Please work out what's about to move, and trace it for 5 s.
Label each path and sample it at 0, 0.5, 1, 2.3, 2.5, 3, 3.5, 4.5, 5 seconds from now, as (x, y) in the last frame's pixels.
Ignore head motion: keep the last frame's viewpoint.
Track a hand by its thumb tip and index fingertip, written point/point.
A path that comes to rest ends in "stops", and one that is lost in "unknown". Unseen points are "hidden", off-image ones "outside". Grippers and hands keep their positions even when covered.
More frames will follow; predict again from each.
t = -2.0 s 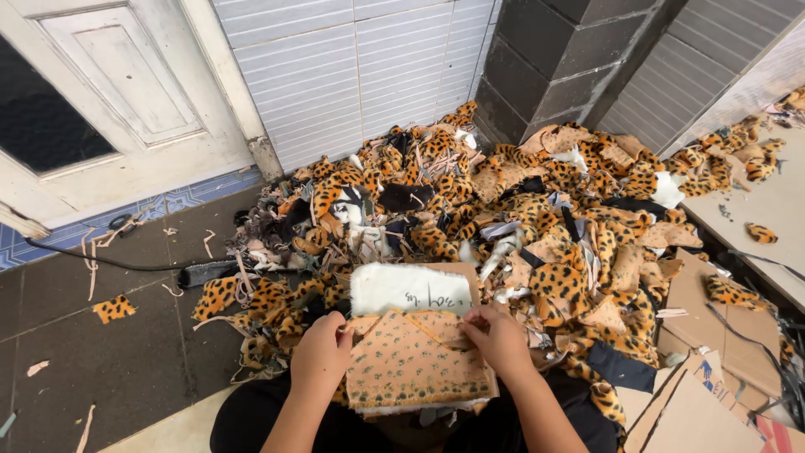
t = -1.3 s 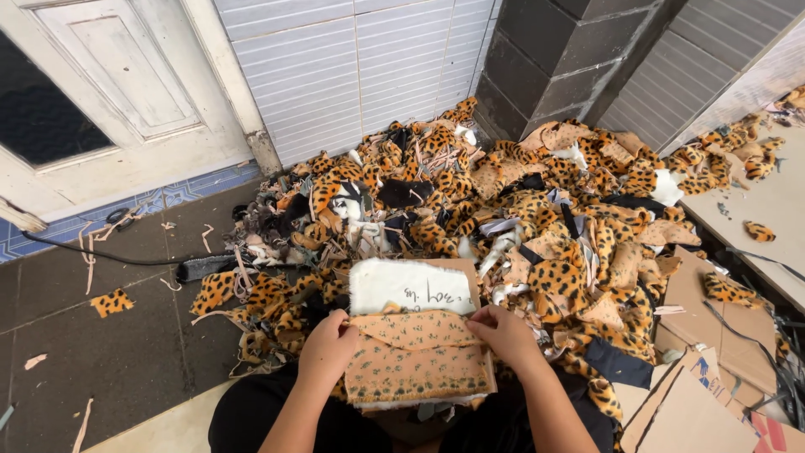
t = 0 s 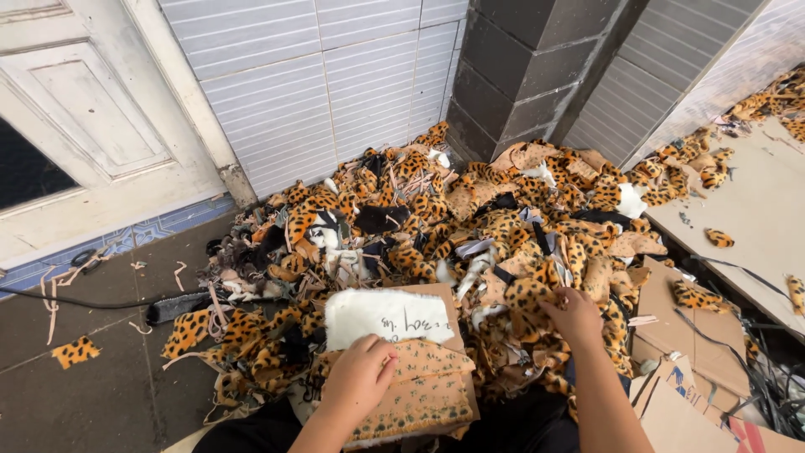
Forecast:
tan-backed leopard fabric strip: (421, 360) (385, 368) stops
curved leopard fabric scrap: (532, 294) (538, 315) (422, 322) (382, 314) (385, 314) (373, 313) stops
small leopard fabric scrap: hidden hidden hidden hidden hidden hidden (557, 279) (477, 301) (434, 314)
left hand: (393, 361)/(395, 360) (472, 351)/(472, 346) (406, 306)/(408, 308) (323, 332)/(348, 321) (330, 335)/(347, 330) (423, 335)/(437, 330) (437, 341)/(451, 342) (471, 312)/(458, 305) (419, 299)/(427, 292)
right hand: (539, 300)/(556, 293) (527, 287)/(514, 285) (438, 333)/(434, 327) (433, 307)/(419, 311) (464, 311)/(448, 309) (551, 302)/(548, 303) (559, 298)/(558, 287) (490, 308)/(491, 300) (449, 325)/(441, 310)

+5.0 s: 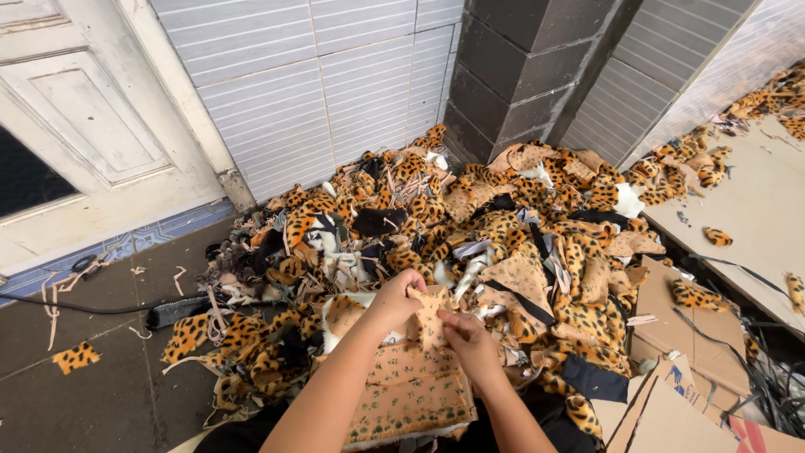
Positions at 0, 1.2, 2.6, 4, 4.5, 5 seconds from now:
tan-backed leopard fabric scrap: hidden (571, 332) (381, 331) (375, 340) stops
plain-backed orange fur scrap: hidden hidden hidden (518, 324) (529, 315) (428, 382)
left hand: (415, 303)/(423, 295) (451, 308)/(465, 310) (366, 332)/(375, 336) (426, 350)/(433, 344) (474, 348)/(471, 329) (420, 368)/(407, 374)
right hand: (446, 328)/(439, 313) (583, 316)/(579, 322) (409, 318)/(407, 315) (526, 317)/(527, 326) (570, 306)/(565, 312) (506, 339)/(508, 344)

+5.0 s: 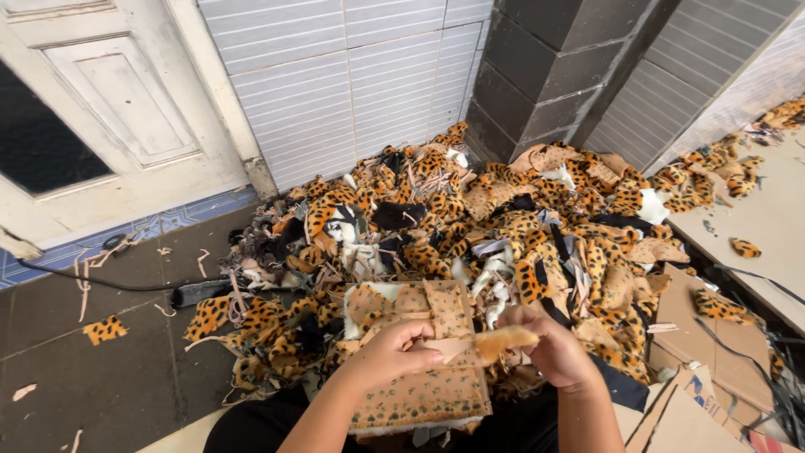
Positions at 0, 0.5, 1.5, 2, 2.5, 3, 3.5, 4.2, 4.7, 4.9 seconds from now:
plain-backed orange fur scrap: (475, 345) (435, 356) (391, 368) stops
wide leopard fabric scrap: hidden hidden hidden hidden (584, 341) (592, 329) (558, 330) (538, 331) (545, 330) (520, 340)
left hand: (440, 354)/(426, 358) (423, 358)/(398, 368) (347, 356)/(340, 362) (456, 356)/(450, 363) (527, 368)/(518, 374) (520, 357)/(518, 365) (537, 359)/(533, 344) (530, 303)/(541, 310) (572, 378)/(531, 290) (516, 361)/(517, 345)
right hand: (526, 331)/(527, 337) (454, 356)/(457, 358) (451, 359)/(450, 360) (544, 344)/(532, 330) (582, 327)/(583, 330) (582, 327)/(592, 317) (588, 314)/(585, 316) (550, 336)/(556, 318) (549, 319)/(547, 316) (552, 326)/(544, 292)

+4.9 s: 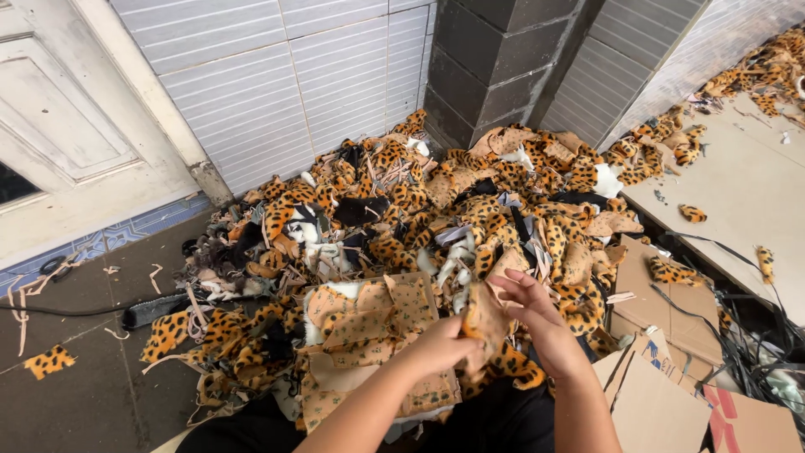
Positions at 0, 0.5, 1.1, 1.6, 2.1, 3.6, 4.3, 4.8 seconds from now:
wide leopard fabric scrap: (484, 325) (404, 359) (416, 364) (425, 373) (416, 376) (416, 376) (416, 376) hidden
tapered leopard fabric strip: hidden (563, 391) (563, 391) (563, 391) (563, 384) (342, 353) stops
left hand: (480, 346)/(482, 330) (394, 352)/(398, 347) (400, 354)/(392, 365) (408, 379)/(402, 365) (513, 385)/(515, 377) (311, 352)/(304, 351) (359, 318)/(357, 316) (486, 359)/(488, 355)
right hand: (512, 309)/(503, 275) (428, 350)/(431, 330) (434, 345)/(453, 339) (441, 377)/(431, 351) (555, 402)/(555, 376) (435, 341)/(420, 346) (523, 368)/(520, 359) (501, 374)/(519, 361)

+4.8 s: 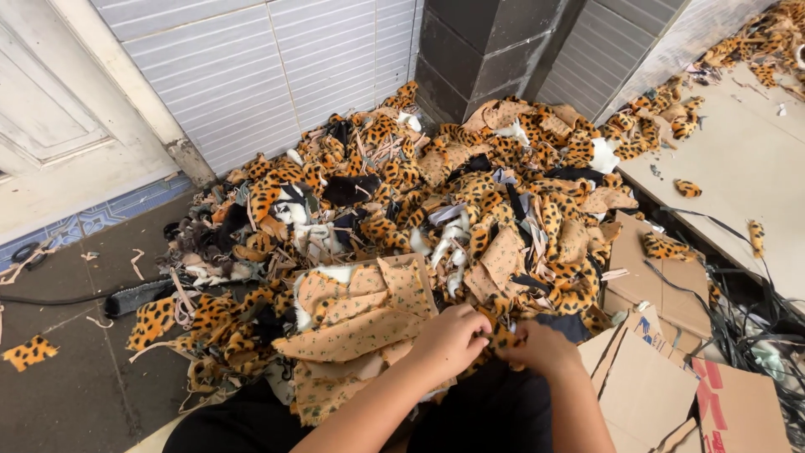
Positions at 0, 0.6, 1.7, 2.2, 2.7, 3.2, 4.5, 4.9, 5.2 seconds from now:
orange leopard fabric scrap: (506, 340) (476, 354) (328, 397) (323, 398) (337, 391) stops
long rectangular leopard fur strip: (498, 262) (498, 262) (498, 262) (498, 262) (498, 262) (495, 268) (367, 282) (364, 282) (375, 280)
left hand: (485, 340)/(486, 335) (474, 339)/(471, 338) (325, 390)/(343, 365) (318, 387)/(322, 388) (386, 352)/(389, 345) (456, 321)/(459, 319) (302, 289)/(293, 287) (294, 283)/(284, 283) (323, 274)/(322, 266)
right hand: (498, 353)/(516, 339) (492, 337)/(476, 337) (399, 380)/(396, 360) (404, 370)/(407, 362) (538, 313)/(534, 310) (529, 252)/(531, 238) (430, 264)/(439, 265) (440, 271)/(444, 265) (494, 282)/(503, 270)

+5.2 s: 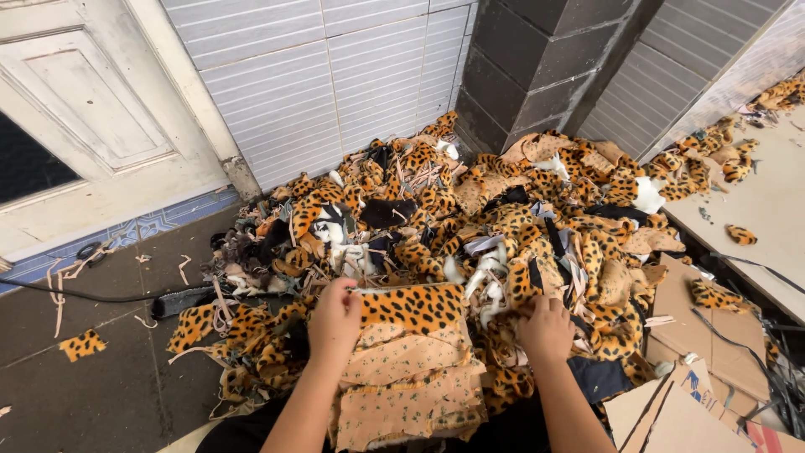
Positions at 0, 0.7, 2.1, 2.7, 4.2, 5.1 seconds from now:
long rectangular leopard fur strip: (409, 307) (391, 312) stops
large leopard fur piece: (535, 325) (514, 376) (393, 373) (383, 361) (375, 362) (375, 362)
pale leopard fur piece: hidden (533, 278) (533, 278) (533, 278) (533, 272) (596, 313)
left hand: (358, 296)/(356, 288) (498, 343)/(512, 329) (356, 374)/(358, 348) (345, 373)/(346, 333) (486, 367)/(496, 360) (561, 342)/(574, 312)
right hand: (525, 317)/(535, 306) (512, 349)/(497, 342) (418, 388)/(417, 339) (413, 360)/(414, 325) (526, 321)/(544, 300) (650, 292)/(611, 279)

